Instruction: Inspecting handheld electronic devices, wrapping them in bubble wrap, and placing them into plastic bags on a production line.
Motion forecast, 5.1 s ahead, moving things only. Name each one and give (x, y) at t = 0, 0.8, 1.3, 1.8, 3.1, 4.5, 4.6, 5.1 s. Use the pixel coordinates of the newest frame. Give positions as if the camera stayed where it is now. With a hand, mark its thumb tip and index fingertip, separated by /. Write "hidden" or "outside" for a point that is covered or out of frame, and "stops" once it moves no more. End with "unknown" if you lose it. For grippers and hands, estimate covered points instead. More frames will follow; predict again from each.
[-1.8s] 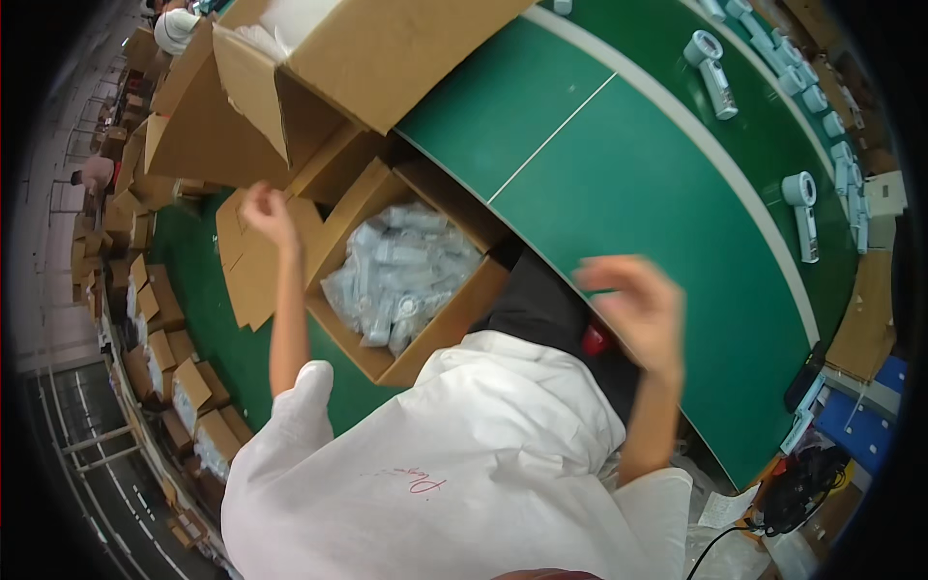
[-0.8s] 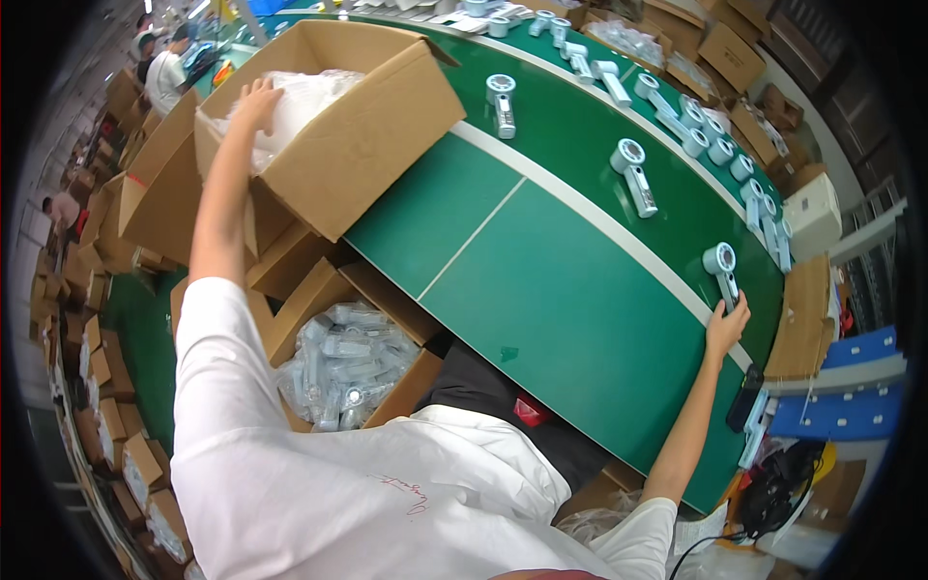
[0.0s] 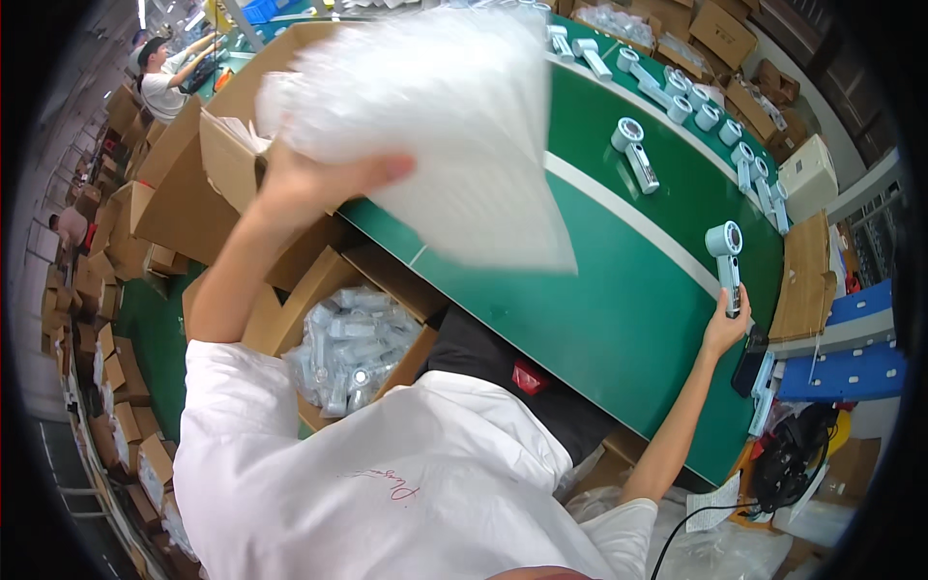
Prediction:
stack of bubble wrap bags: (435, 130) (597, 278) (570, 270) (540, 250) stops
light blue handheld fan: (726, 261) (685, 342) stops
light blue handheld fan: (634, 152) (634, 152) (634, 152) (634, 152) (696, 315) (600, 285) (594, 284) (604, 258)
left hand: (401, 169)/(379, 106) (575, 289)/(574, 211) (506, 242)/(510, 231) (591, 273)/(563, 267) (573, 269)/(562, 273) (563, 244)/(562, 250) stops
right hand: (725, 293)/(739, 285) (684, 371)/(712, 359) (589, 303)/(618, 272) (561, 293)/(611, 251) (667, 361)/(648, 341) (592, 325)/(613, 290) (590, 329)/(608, 292) (605, 336)/(604, 287)

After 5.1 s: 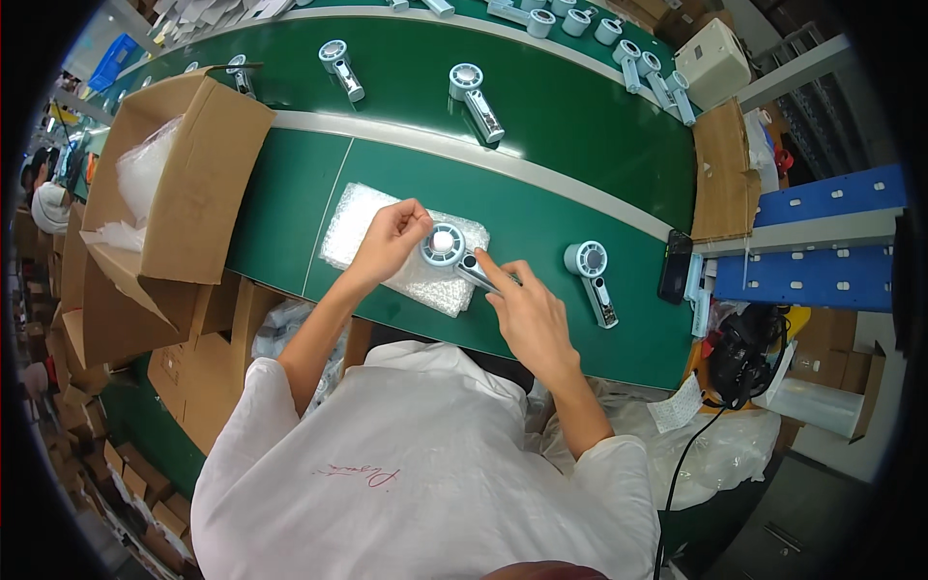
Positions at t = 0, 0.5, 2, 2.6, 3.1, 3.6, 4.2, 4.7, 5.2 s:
stack of bubble wrap bags: (403, 249) (403, 249) (403, 249) (394, 248) (387, 238) (384, 234) (410, 236) stops
light blue handheld fan: (458, 254) (473, 239) (462, 265) (537, 257) (514, 272) (514, 260) (487, 251) (449, 253) (431, 204)
bubble wrap bag: hidden hidden hidden hidden hidden hidden (423, 244) (421, 232) (426, 200)
left hand: (429, 225)/(427, 234) (440, 189)/(434, 204) (443, 224)/(426, 234) (427, 242)/(434, 230) (402, 235)/(418, 212) (409, 244)/(428, 223) (406, 240)/(402, 239) (425, 237)/(420, 242) (476, 220)/(466, 224)
right hand: (501, 300)/(483, 257) (523, 295)/(510, 241) (499, 302)/(479, 261) (543, 301)/(552, 260) (523, 312)/(534, 273) (515, 305)/(528, 267) (482, 297)/(497, 258) (479, 292)/(474, 256) (499, 211)/(500, 190)

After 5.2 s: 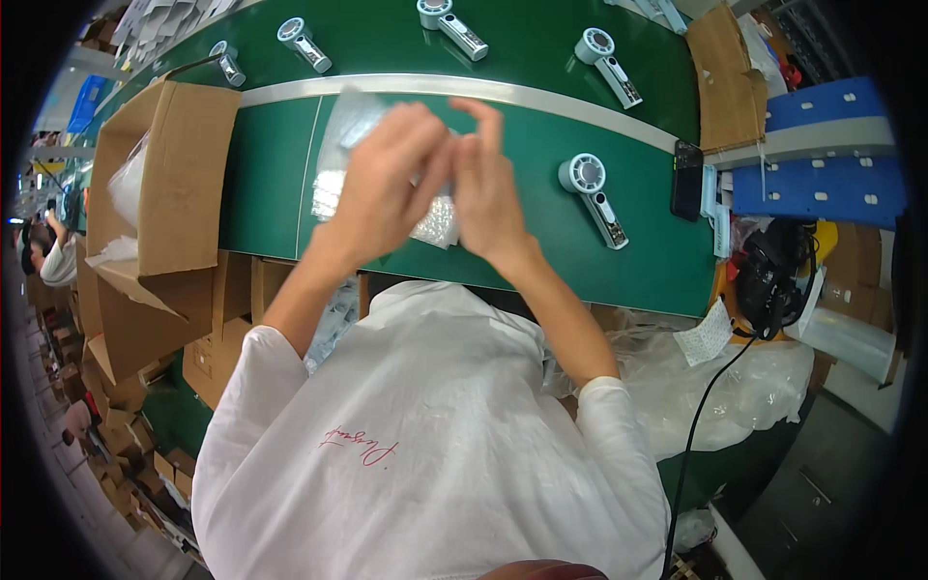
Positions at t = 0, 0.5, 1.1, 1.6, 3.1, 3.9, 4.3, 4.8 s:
light blue handheld fan: (370, 133) (234, 141) (271, 165) (259, 182) stops
light blue handheld fan: (606, 64) (614, 63) (637, 138) (596, 196) (393, 146) (271, 153) (276, 145) (276, 145)
light blue handheld fan: (451, 26) (451, 26) (451, 26) (451, 26) (451, 26) (581, 30) (601, 129) (542, 184)
bubble wrap bag: (362, 130) (228, 131) (277, 156) (255, 183) stops
bubble wrap bag: hidden hidden hidden hidden (377, 138) (271, 153) (281, 142) (281, 142)
left hand: (435, 144)/(423, 150) (185, 120)/(196, 137) (306, 133)/(292, 126) (442, 210)/(422, 209) (460, 178)/(457, 178) (240, 135)/(247, 142) (372, 137)/(359, 131) (443, 209)/(424, 210)
right hand: (458, 130)/(464, 113) (624, 81)/(638, 70) (637, 172)/(612, 132) (590, 225)/(556, 181) (479, 159)/(482, 127) (582, 62)/(594, 44) (598, 176)/(566, 142) (560, 230)/(519, 213)

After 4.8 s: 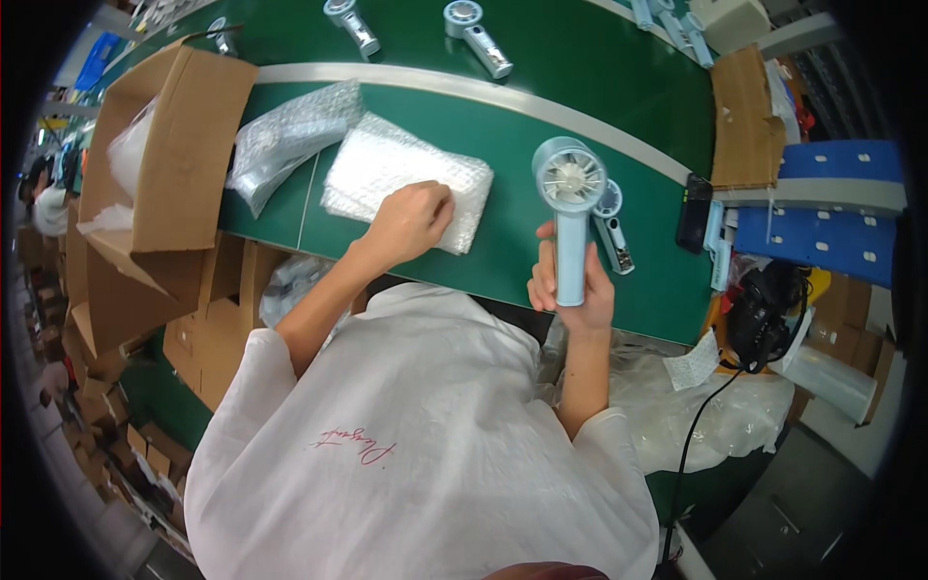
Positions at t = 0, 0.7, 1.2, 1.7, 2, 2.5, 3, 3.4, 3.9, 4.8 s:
light blue handheld fan: (570, 207) (473, 213) (378, 187) (235, 194) (253, 203) (296, 185) stops
light blue handheld fan: (476, 36) (476, 36) (476, 36) (476, 36) (538, 43) (531, 102) (611, 228) (546, 215) (486, 238) (463, 147)
bubble wrap bag: hidden (407, 182) (375, 181) (228, 194) (259, 198) (305, 181) stops
bubble wrap bag: hidden hidden hidden hidden hidden hidden hidden hidden (425, 190) (427, 81)
left hand: (454, 214)/(435, 213) (446, 190)/(438, 203) (471, 203)/(460, 204) (169, 177)/(192, 176) (261, 147)/(266, 169) (340, 144)/(333, 147) (482, 236)/(473, 224) (470, 219)/(459, 223) (463, 189)/(456, 207) (509, 189)/(491, 211)
right hand: (577, 252)/(538, 231) (496, 251)/(503, 223) (498, 186)/(489, 150) (508, 110)/(527, 77) (541, 72)/(554, 48) (522, 167)/(531, 117) (604, 267)/(569, 227) (535, 269)/(545, 223) (518, 277)/(518, 246) (572, 196)/(524, 191)

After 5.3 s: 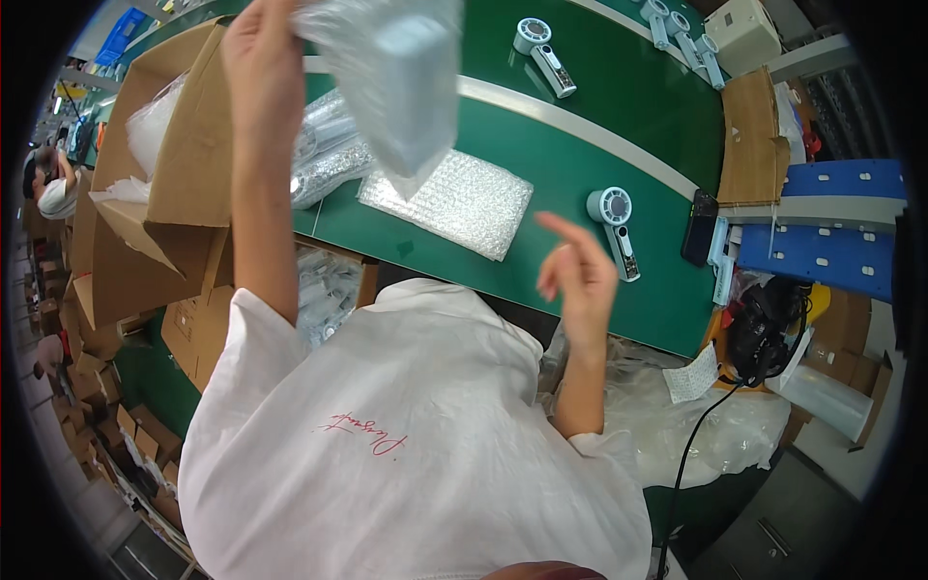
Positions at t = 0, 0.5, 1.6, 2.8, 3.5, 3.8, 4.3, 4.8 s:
stack of bubble wrap bags: (447, 200) (447, 200) (447, 200) (447, 200) (447, 200) (437, 202) (495, 204) (532, 172)
light blue handheld fan: (615, 229) (626, 233) (591, 259) (564, 207) (318, 174) (311, 143) (368, 152) (401, 155)
light blue handheld fan: (410, 87) (279, 84) (314, 94) stops
light blue handheld fan: (542, 54) (542, 54) (542, 54) (542, 54) (542, 54) (542, 54) (542, 54) (673, 116)
bubble wrap bag: (394, 80) (289, 78) (317, 91) stops
bubble wrap bag: hidden hidden hidden (507, 144) (318, 189) (307, 158) (367, 152) (399, 158)
left hand: outside (302, 27)/(289, 40) (503, 225)/(482, 211) (533, 202)/(526, 202) (255, 159)/(264, 179) (248, 122)/(261, 141) (346, 99)/(349, 115) (446, 141)/(438, 133)
right hand: (559, 248)/(550, 219) (608, 247)/(625, 227) (574, 290)/(579, 252) (582, 236)/(587, 213) (473, 180)/(489, 138) (466, 192)/(479, 157) (520, 208)/(527, 176) (662, 143)/(677, 135)

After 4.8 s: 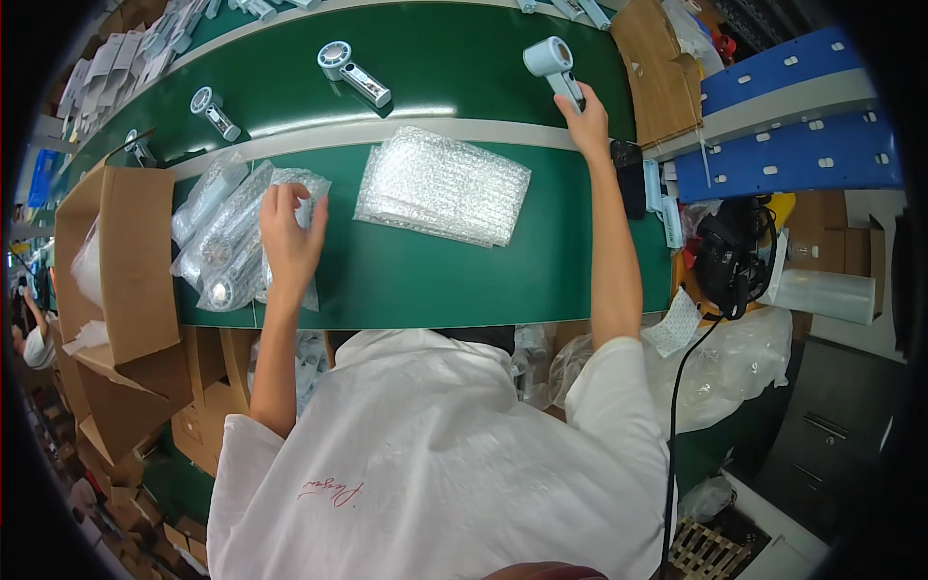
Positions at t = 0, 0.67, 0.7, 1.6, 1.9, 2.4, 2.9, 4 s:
light blue handheld fan: (557, 72) (598, 240) (602, 240) (503, 226) (496, 228) (457, 163) (153, 281) (191, 231)
light blue handheld fan: (352, 72) (352, 72) (352, 72) (352, 72) (352, 72) (352, 72) (352, 72) (569, 171)
bubble wrap bag: hidden hidden hidden (431, 183) (428, 176) (446, 133) (166, 277) (192, 226)
left hand: (327, 203)/(316, 199) (490, 209)/(472, 203) (488, 210)/(469, 204) (471, 191)/(465, 205) (480, 183)/(476, 195) (561, 211)/(551, 205) (91, 240)/(116, 222) (499, 220)/(488, 213)
right hand: (555, 104)/(569, 90) (594, 259)/(570, 206) (597, 260)/(568, 209) (523, 253)/(540, 218) (525, 259)/(527, 224) (580, 193)/(559, 170) (502, 118)/(510, 93) (555, 234)/(525, 198)

